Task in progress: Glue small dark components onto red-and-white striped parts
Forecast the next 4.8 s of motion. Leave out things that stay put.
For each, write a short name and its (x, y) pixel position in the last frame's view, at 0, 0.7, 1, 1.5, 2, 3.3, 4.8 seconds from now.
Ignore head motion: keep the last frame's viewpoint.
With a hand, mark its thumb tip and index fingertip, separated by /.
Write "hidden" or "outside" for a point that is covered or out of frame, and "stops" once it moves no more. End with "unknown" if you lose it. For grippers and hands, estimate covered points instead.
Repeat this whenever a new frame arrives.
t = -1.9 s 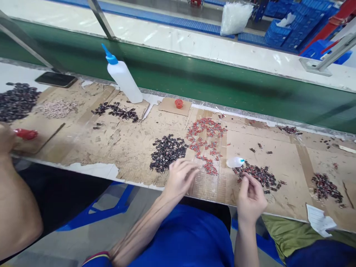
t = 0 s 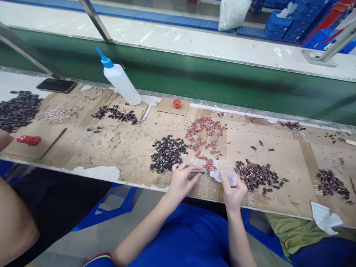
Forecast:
small clear glue bottle with blue tip: (224, 177) (237, 177) (236, 163) stops
red-and-white striped part: hidden hidden hidden hidden (216, 171) (207, 175) (206, 177)
left hand: (198, 173)/(201, 172) (198, 173)/(201, 172) (204, 166)/(205, 167) (202, 164)/(205, 168) (201, 172)/(203, 168) (203, 177)/(208, 177) (202, 178)/(206, 178)
right hand: (220, 172)/(219, 175) (232, 173)/(235, 171) (226, 162)/(238, 158) (222, 179)/(229, 175) (217, 173)/(214, 171) (209, 182)/(202, 178) (207, 180)/(202, 177)

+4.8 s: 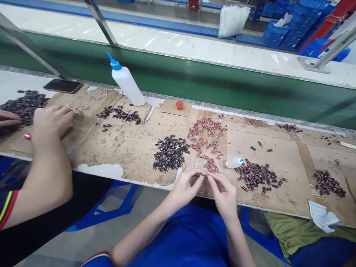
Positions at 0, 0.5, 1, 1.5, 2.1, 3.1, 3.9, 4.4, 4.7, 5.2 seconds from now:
small clear glue bottle with blue tip: (234, 162) (234, 162) (235, 163) (237, 171) (233, 176) (218, 175) (218, 175) (218, 175) (229, 175) (232, 163)
small dark component: (206, 175) (216, 176) hidden hidden hidden hidden hidden hidden hidden hidden
red-and-white striped part: (207, 174) (216, 176) hidden hidden hidden hidden hidden hidden hidden hidden
left hand: (203, 176)/(207, 176) (213, 180)/(217, 176) (187, 152)/(193, 154) (189, 155)/(192, 157) (195, 167)/(196, 168) (196, 173)/(198, 168) (195, 173)/(198, 168) (195, 173)/(198, 168) (194, 173)/(197, 169) (203, 166)/(205, 168)
right hand: (209, 177)/(204, 175) (217, 182)/(214, 177) (228, 165)/(236, 158) (230, 175)/(236, 172) (232, 172)/(231, 172) (213, 172)/(215, 172) (214, 171)/(214, 172) (215, 170)/(214, 172) (228, 172)/(227, 172) (224, 163)/(238, 159)

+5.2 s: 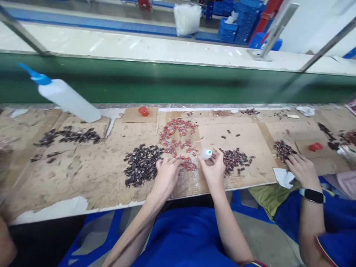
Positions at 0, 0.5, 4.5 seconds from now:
small clear glue bottle with blue tip: (206, 154) (207, 155) (215, 147)
left hand: (182, 165)/(185, 166) (187, 178)/(190, 180) (170, 160)/(174, 160)
right hand: (200, 156)/(212, 149) (190, 173)/(187, 175) (211, 152)/(212, 145)

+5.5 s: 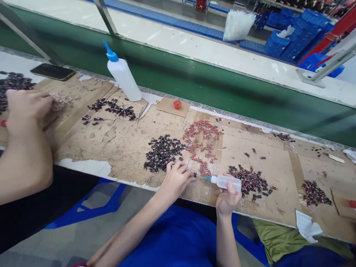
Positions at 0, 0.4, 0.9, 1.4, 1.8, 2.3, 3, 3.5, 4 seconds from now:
small clear glue bottle with blue tip: (227, 182) (230, 185) (217, 185) (216, 182) (219, 183) (218, 182) (224, 163) stops
left hand: (195, 177)/(193, 178) (193, 174)/(200, 176) (194, 178)/(196, 178) (194, 178)/(196, 178) (194, 178)/(195, 178) (193, 178)/(195, 179) (193, 158)/(194, 161) (198, 170)/(200, 172) (193, 166)/(199, 165)
right hand: (228, 180)/(225, 177) (232, 182)/(228, 180) (217, 180)/(214, 182) (214, 177)/(211, 180) (219, 178)/(215, 181) (217, 177)/(214, 180) (215, 166)/(236, 161) (201, 173)/(200, 169) (197, 168)/(198, 161)

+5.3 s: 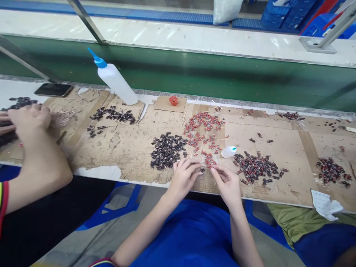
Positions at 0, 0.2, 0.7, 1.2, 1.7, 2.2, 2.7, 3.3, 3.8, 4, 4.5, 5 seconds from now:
small clear glue bottle with blue tip: (229, 151) (229, 151) (229, 151) (229, 151) (229, 151) (229, 151) (229, 151) (239, 171) (226, 173) (224, 173) (226, 173) (227, 173)
small dark component: (202, 170) (204, 169) (207, 173) (207, 176) (206, 178) (210, 175) hidden hidden hidden hidden hidden hidden
red-and-white striped part: (210, 167) (208, 167) (208, 172) (208, 175) (207, 176) (212, 174) hidden hidden hidden hidden hidden hidden
left hand: (201, 170)/(203, 167) (201, 169)/(205, 169) (203, 172)/(207, 172) (205, 174)/(207, 177) (204, 178)/(207, 177) (207, 177)/(210, 175) (183, 157)/(187, 157) (200, 170)/(204, 169) stops
right hand: (211, 169)/(209, 167) (210, 171)/(207, 169) (208, 173)/(206, 172) (207, 177)/(206, 173) (208, 180)/(207, 176) (212, 179)/(209, 174) (220, 156)/(232, 147) (236, 169)/(236, 165) (222, 168)/(221, 169) (220, 168)/(219, 169) (222, 167)/(221, 169) (226, 168)/(224, 171)

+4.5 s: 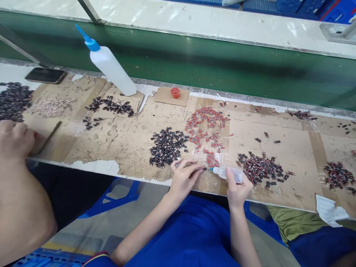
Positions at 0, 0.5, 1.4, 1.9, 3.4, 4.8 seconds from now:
small clear glue bottle with blue tip: (229, 174) (230, 174) (238, 166) stops
small dark component: (205, 168) (205, 169) (203, 170) hidden (205, 178) hidden
red-and-white striped part: hidden hidden (199, 151) (213, 173) (206, 176) hidden
left hand: (200, 169)/(204, 168) (200, 169)/(203, 168) (195, 153)/(202, 155) (210, 175)/(213, 176) (202, 177)/(207, 178) (184, 151)/(190, 152)
right hand: (225, 168)/(223, 170) (229, 169)/(226, 171) (228, 172)/(251, 169) (210, 175)/(210, 173) (205, 179)/(202, 180) (234, 168)/(245, 158)

